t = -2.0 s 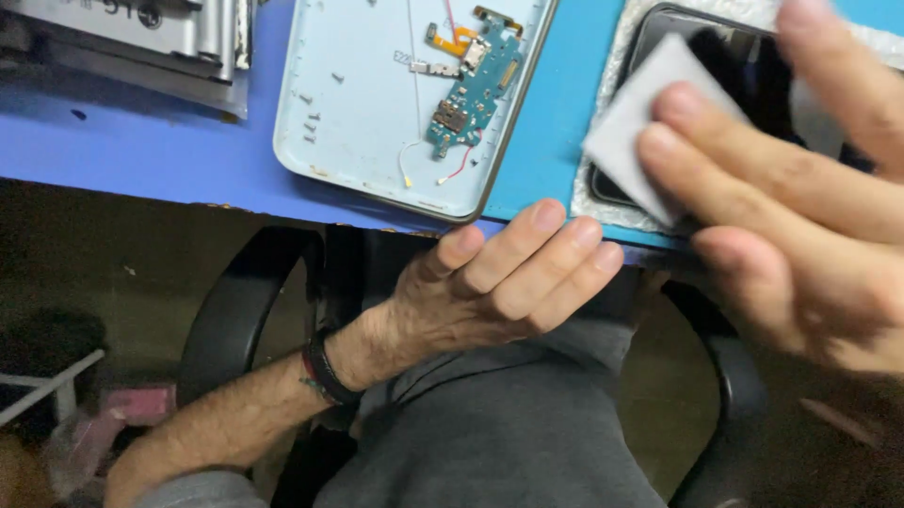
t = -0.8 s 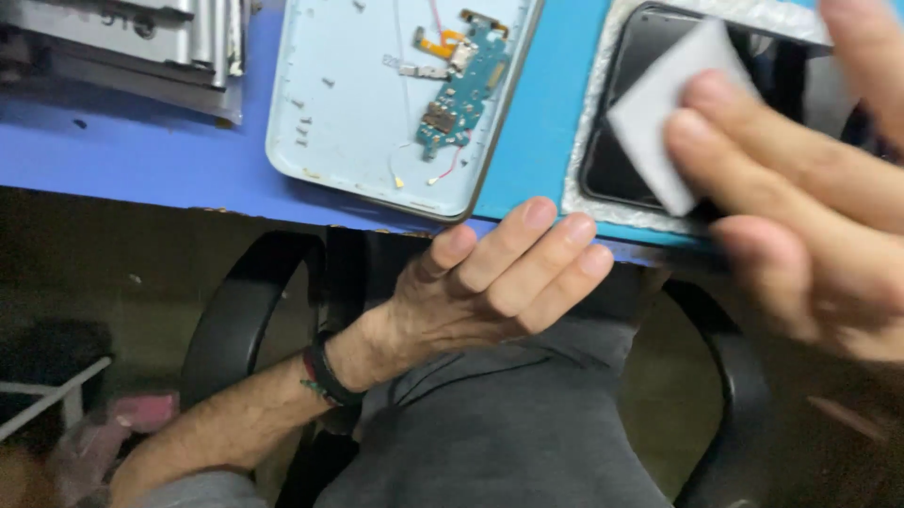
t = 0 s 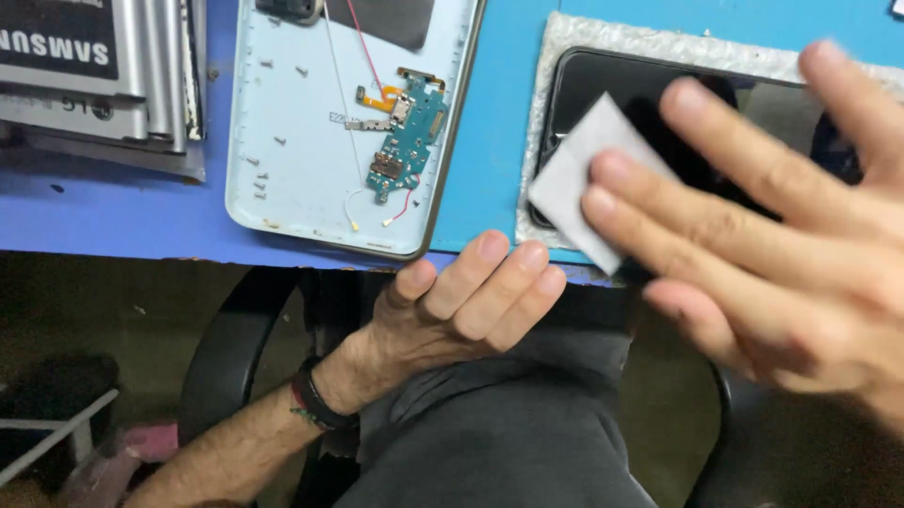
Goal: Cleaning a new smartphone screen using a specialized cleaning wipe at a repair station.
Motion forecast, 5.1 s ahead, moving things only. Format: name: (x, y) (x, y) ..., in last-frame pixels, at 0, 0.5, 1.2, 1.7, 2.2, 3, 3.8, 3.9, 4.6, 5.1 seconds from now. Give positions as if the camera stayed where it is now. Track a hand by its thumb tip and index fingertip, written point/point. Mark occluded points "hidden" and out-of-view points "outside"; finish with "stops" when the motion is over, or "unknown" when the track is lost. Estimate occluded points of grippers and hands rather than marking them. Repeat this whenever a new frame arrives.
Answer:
white folded cleaning wipe: (605, 182) (621, 195) (623, 189) (634, 192) (655, 200) (734, 183) (730, 98) (656, 115) (608, 109) (614, 98)
left hand: (545, 270)/(555, 276) (544, 278)/(555, 277) (552, 271)/(559, 270) (567, 259)/(574, 262) (562, 258)/(576, 261) (560, 273)/(571, 262) (556, 274)/(566, 263) (558, 272)/(569, 262) (560, 287)/(569, 266) (559, 273)/(569, 261)
right hand: (703, 266)/(624, 173) (708, 281)/(632, 180) (722, 273)/(644, 178) (725, 280)/(650, 181) (740, 291)/(659, 188) (810, 277)/(740, 163) (811, 195)/(704, 115) (778, 198)/(670, 116) (745, 191)/(639, 116) (745, 181)/(639, 107)

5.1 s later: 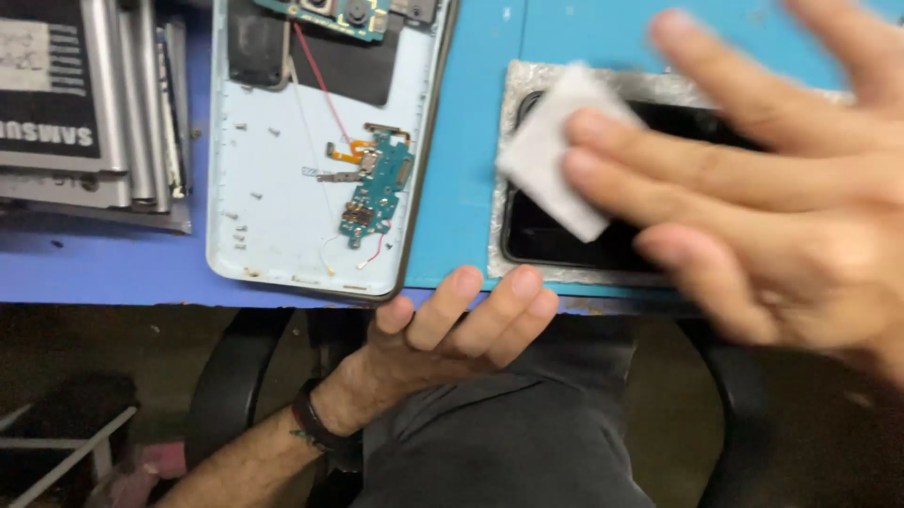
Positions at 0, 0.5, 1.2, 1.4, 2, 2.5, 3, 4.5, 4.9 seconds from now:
white folded cleaning wipe: (579, 150) (575, 129) (592, 154) (584, 179) (555, 127) (605, 152) (625, 157) (690, 152) (719, 223)
left hand: (548, 302)/(552, 295) (552, 299)/(554, 297) (556, 317)/(554, 300) (559, 320)/(555, 299) (559, 319)/(556, 301) (545, 302)/(550, 299) (543, 299)/(552, 300) (534, 306)/(546, 300) (536, 304)/(548, 302)
right hand: (706, 231)/(605, 156) (692, 218)/(588, 149) (628, 216)/(539, 136) (694, 207)/(601, 128) (667, 226)/(582, 146) (738, 240)/(644, 161) (752, 245)/(658, 167) (797, 264)/(705, 179) (802, 315)/(706, 221)

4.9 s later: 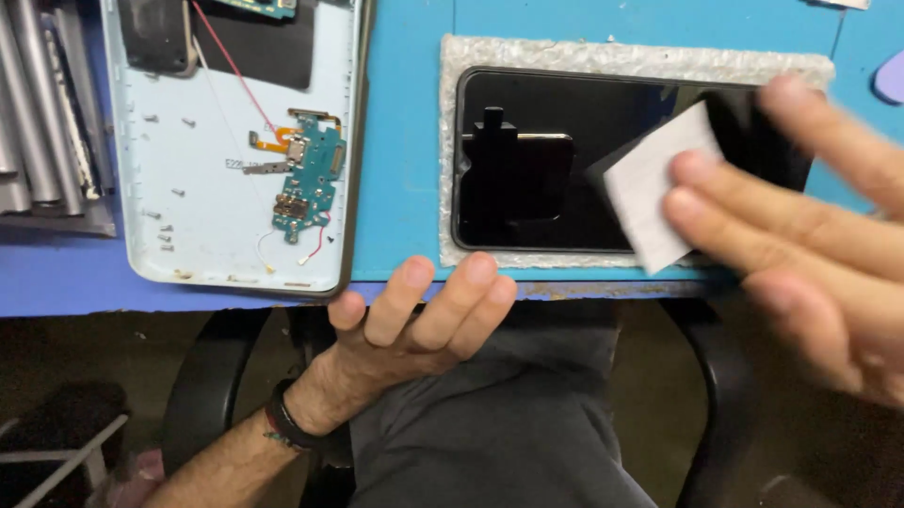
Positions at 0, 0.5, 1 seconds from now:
left hand: (505, 285)/(510, 280) (506, 275)/(510, 277) (503, 265)/(511, 271)

